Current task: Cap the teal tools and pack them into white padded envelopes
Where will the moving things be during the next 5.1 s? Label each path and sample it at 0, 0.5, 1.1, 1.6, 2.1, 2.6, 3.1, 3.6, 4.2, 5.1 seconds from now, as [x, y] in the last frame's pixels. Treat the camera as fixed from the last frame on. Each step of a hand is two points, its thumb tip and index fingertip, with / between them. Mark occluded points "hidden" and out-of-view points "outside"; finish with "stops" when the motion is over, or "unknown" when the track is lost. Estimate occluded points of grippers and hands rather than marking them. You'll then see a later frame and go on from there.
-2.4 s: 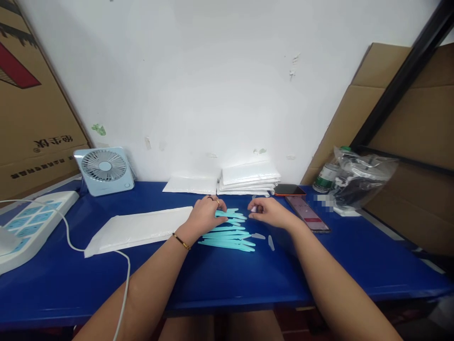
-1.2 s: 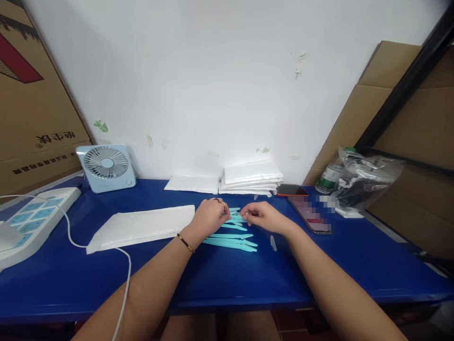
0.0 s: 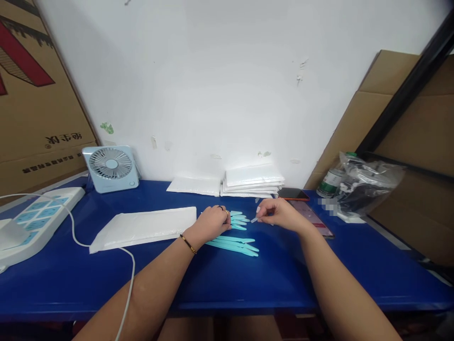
left hand: [231, 227]/[228, 227] [236, 219]/[234, 220] [236, 243]/[232, 237] [234, 238]/[231, 235] [224, 228]/[225, 232] [229, 223]/[232, 221] [229, 232]/[227, 233] [229, 231]/[229, 233] [232, 242]/[231, 244] [229, 212]/[227, 219]
right hand: [258, 221]/[260, 220] [252, 216]/[253, 219] [268, 222]/[266, 220] [260, 210]/[260, 211] [259, 229]/[257, 228] [254, 217]/[250, 216] [265, 221]/[264, 221] [249, 234]/[249, 234] [268, 215]/[267, 215] [251, 213]/[246, 213]

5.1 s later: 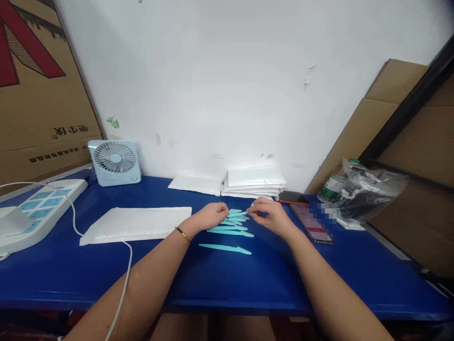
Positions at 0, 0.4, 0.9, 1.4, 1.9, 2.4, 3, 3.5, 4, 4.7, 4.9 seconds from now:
bunch of teal tools: [230, 224] [230, 224] [230, 224] [230, 224] [230, 224] [230, 224] [233, 226] [255, 221] [261, 262] [253, 293] [274, 276]
left hand: [229, 212]/[228, 218] [235, 226]/[234, 219] [225, 217]/[222, 220] [228, 213]/[224, 216] [227, 211]/[225, 212] [232, 217]/[231, 214] [226, 232]/[226, 226] [251, 216]/[247, 220] [247, 240]/[242, 235] [223, 246]/[224, 235] [182, 236]/[181, 222]
right hand: [252, 214]/[246, 214] [255, 211]/[250, 213] [253, 212]/[243, 204] [260, 208]/[257, 208] [252, 210]/[249, 206] [243, 216]/[241, 214] [242, 234]/[236, 229] [233, 196]/[235, 199] [251, 246]/[245, 217] [255, 254]/[256, 248] [271, 251]/[271, 247]

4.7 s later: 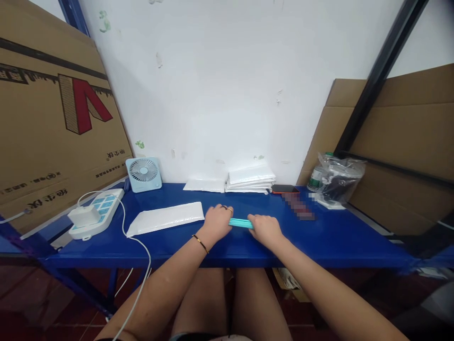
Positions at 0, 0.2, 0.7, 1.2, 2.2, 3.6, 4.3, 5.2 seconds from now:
white padded envelope: [167, 218] [165, 220] [210, 197] [216, 221] [221, 223] [239, 197] [228, 225] [210, 178]
bunch of teal tools: [241, 224] [254, 219] [276, 208] [264, 220] [261, 228] hidden hidden hidden
left hand: [228, 222]/[229, 216] [200, 220]/[197, 211] [186, 191]/[186, 187] [227, 236]/[228, 204] [241, 237]/[241, 212] [225, 198]/[224, 197] [222, 244]/[219, 250] unknown
right hand: [252, 226]/[253, 223] [263, 224]/[264, 222] [278, 214]/[283, 215] [275, 223]/[276, 220] [269, 208]/[264, 206] [259, 198]/[255, 197] [242, 246]/[239, 243] [223, 171]/[225, 174]

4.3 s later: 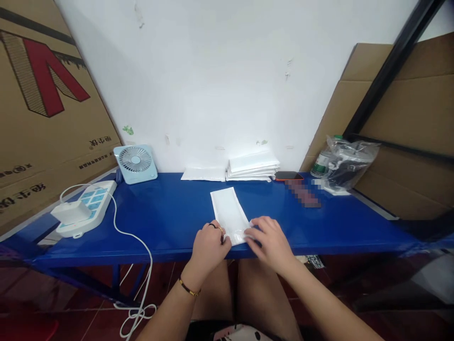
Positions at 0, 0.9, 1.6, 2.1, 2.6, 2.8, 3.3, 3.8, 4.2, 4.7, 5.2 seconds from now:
white padded envelope: [231, 215] [209, 166] [201, 170] stops
white padded envelope: hidden hidden [246, 159] [245, 165] [216, 205] [224, 201] [229, 177] [215, 181] [204, 185] stops
bunch of teal tools: hidden hidden hidden hidden hidden hidden [261, 201] [242, 199] [239, 202] [250, 198] [250, 198]
right hand: [248, 238]/[245, 235] [224, 158]/[227, 161] [218, 168]/[216, 159] [249, 167]/[246, 163] [228, 213]/[217, 205] [244, 186]/[236, 187] [249, 184]/[241, 186] [241, 214]/[232, 199] [238, 218]/[228, 200] [252, 192]/[248, 190] [247, 204]/[245, 201]

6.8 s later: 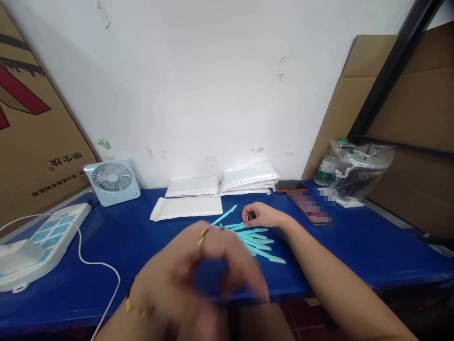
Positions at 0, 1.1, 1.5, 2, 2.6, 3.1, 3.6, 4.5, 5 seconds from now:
teal eyebrow razor: hidden [229, 252] [229, 252] [229, 252] [229, 252] [232, 252] [232, 218] hidden hidden
left hand: [242, 254]/[247, 239] [233, 213]/[233, 212] [238, 218]/[236, 214] [233, 214]/[230, 218] [236, 228]/[232, 228] [229, 242]/[231, 236] [229, 215]/[227, 217] [239, 225]/[232, 226] [230, 220]/[227, 216]
right hand: [247, 227]/[245, 223] [251, 209]/[248, 203] [262, 221]/[260, 216] [253, 217]/[254, 214] [258, 231]/[258, 227] [257, 215]/[258, 214] [254, 219]/[254, 218] [252, 219]/[252, 217] [256, 216]/[256, 213]

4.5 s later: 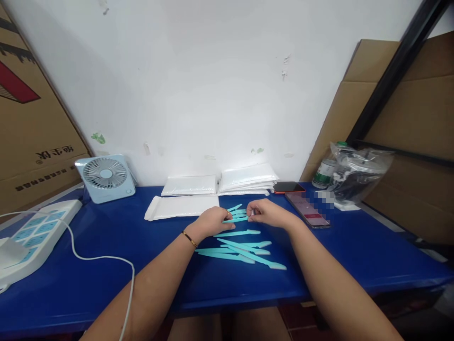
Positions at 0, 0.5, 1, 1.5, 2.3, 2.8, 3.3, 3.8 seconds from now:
teal eyebrow razor: [257, 258] [257, 258] [257, 258] [257, 258] [257, 258] [257, 258] [257, 258] [245, 240]
left hand: [237, 227]/[229, 228] [228, 221]/[224, 217] [237, 225]/[232, 226] [236, 232]/[231, 229] [233, 240]/[230, 238] [225, 223]/[223, 224] [220, 216]/[217, 216] [240, 240]/[235, 239]
right hand: [250, 221]/[250, 219] [254, 218]/[254, 215] [249, 225]/[250, 222] [263, 242]/[259, 235] [255, 221]/[255, 222] [254, 225]/[254, 225] [258, 215]/[257, 216] [256, 214]/[260, 219]

